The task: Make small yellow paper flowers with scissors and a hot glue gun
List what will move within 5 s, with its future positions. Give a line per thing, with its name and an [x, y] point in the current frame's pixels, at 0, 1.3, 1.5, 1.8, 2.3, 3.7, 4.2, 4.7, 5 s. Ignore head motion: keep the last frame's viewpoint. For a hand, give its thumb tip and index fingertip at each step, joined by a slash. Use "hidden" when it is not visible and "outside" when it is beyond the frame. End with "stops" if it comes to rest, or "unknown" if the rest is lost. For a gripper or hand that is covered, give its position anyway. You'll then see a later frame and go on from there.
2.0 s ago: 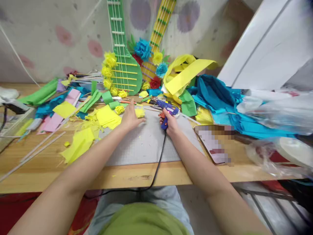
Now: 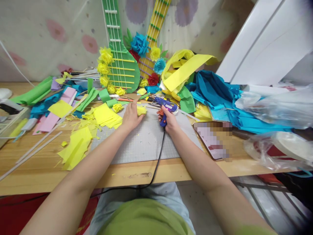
blue hot glue gun: [166, 106] [162, 107] [156, 110] [155, 108] stops
yellow pointed-petal paper flower: [141, 110] [143, 119] [135, 117] [132, 116] [130, 115] [135, 119] stops
left hand: [142, 115]/[138, 100] [139, 115]/[133, 107] [133, 113]/[126, 107] [126, 112]/[119, 110] [125, 111]/[118, 111] [135, 118]/[134, 115] [137, 123]/[134, 116] [136, 123]/[135, 116] [137, 123]/[137, 117]
right hand: [162, 105]/[160, 111] [153, 113]/[156, 112] [152, 115]/[155, 115] [151, 113]/[155, 112] [145, 122]/[152, 122] [140, 120]/[141, 120] [141, 119]/[143, 120] [146, 112]/[147, 114] [142, 119]/[139, 120]

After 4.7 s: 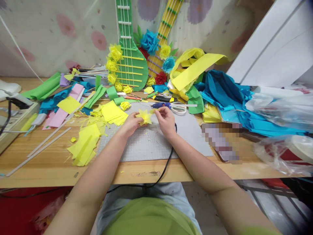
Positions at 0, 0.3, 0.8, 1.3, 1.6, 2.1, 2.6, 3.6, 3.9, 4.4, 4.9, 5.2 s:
blue hot glue gun: [163, 106] [163, 106] [163, 106] [163, 106] [163, 106] [163, 106] [163, 106] [165, 109] [163, 108] [170, 103] stops
left hand: [145, 121]/[143, 114] [146, 121]/[146, 115] [144, 120]/[144, 114] [146, 117]/[144, 114] [146, 117]/[141, 111] [148, 119]/[142, 111] [147, 118]/[141, 111] [143, 108]/[145, 104] [145, 113]/[151, 106] [129, 117]/[129, 114] [126, 121]/[128, 119] [128, 113]/[126, 113]
right hand: [156, 111]/[156, 112] [152, 117]/[148, 118] [148, 121]/[146, 125] [149, 124]/[146, 121] [156, 122]/[153, 115] [147, 119]/[151, 113] [148, 118]/[152, 113] [161, 120]/[166, 113] [160, 112]/[162, 109] [166, 106]/[168, 107] stops

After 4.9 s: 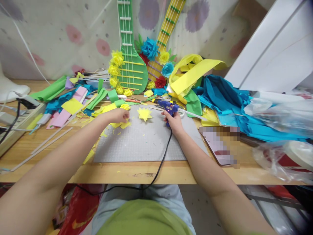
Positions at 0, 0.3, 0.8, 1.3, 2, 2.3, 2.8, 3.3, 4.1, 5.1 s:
blue hot glue gun: [168, 106] [167, 107] [164, 109] [154, 118] [154, 118] [155, 117] [154, 118] [154, 119] [170, 108] [172, 108]
small yellow paper petal: hidden [126, 109] [132, 115] [134, 116] [134, 117] [135, 117] [134, 117] [134, 117] [134, 115] [141, 109]
left hand: [126, 123]/[128, 121] [128, 115]/[126, 114] [132, 112]/[127, 112] [133, 114]/[129, 114] [133, 114]/[127, 114] [133, 115]/[127, 115] [132, 115]/[125, 114] [132, 115]/[128, 115] [135, 120]/[133, 114] [144, 111]/[138, 113]
right hand: [164, 110]/[167, 111] [164, 111]/[166, 111] [159, 114]/[160, 117] [151, 123]/[153, 124] [150, 123]/[153, 125] [151, 122]/[153, 123] [150, 123]/[153, 125] [150, 124]/[154, 125] [166, 109]/[166, 117] [167, 108]/[167, 116]

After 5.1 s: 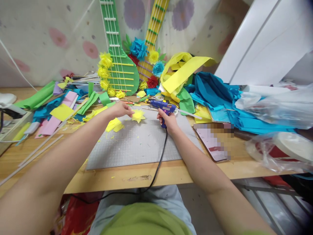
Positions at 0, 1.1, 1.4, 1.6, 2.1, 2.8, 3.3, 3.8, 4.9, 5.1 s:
blue hot glue gun: [163, 108] [164, 108] [163, 108] [163, 107] [163, 108] [163, 109] [163, 109] [163, 109] [153, 115] [150, 118]
small yellow paper petal: hidden hidden hidden hidden hidden hidden [119, 126] [119, 124] [124, 115] [127, 117]
right hand: [159, 109]/[159, 116] [159, 109]/[159, 117] [158, 109]/[159, 117] [158, 109]/[159, 117] [158, 109]/[159, 116] [159, 109]/[160, 116] [158, 109]/[160, 116] [158, 110]/[159, 117] [148, 120]/[151, 122] [146, 123]/[148, 124]

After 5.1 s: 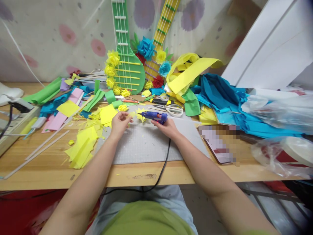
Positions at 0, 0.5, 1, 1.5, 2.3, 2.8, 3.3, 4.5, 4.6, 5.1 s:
blue hot glue gun: [156, 117] [153, 118] [154, 118] [157, 116] [156, 117] [162, 112] [169, 109] stops
small yellow paper petal: [133, 115] [133, 117] [135, 117] [134, 117] [135, 117] [130, 114] [128, 109] [136, 108] hidden hidden
left hand: [133, 116]/[128, 115] [133, 118]/[130, 118] [134, 119]/[131, 118] [134, 119]/[129, 115] [134, 119]/[130, 118] [131, 117]/[127, 115] [128, 110]/[125, 111] [134, 107]/[130, 108] [137, 110]/[132, 111] [139, 112]/[134, 113]
right hand: [152, 122]/[154, 123] [150, 123]/[153, 125] [150, 123]/[153, 125] [153, 120]/[156, 124] [152, 122]/[154, 125] [157, 115]/[158, 122] [165, 109]/[163, 116] [168, 107]/[166, 113] stops

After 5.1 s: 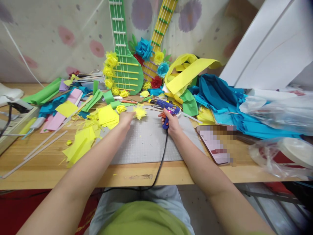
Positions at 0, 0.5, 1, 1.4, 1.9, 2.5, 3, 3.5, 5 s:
yellow pointed-petal paper flower: [140, 113] [139, 114] [141, 113] [140, 113] [139, 116] [140, 119] [138, 120] [137, 120] [134, 106]

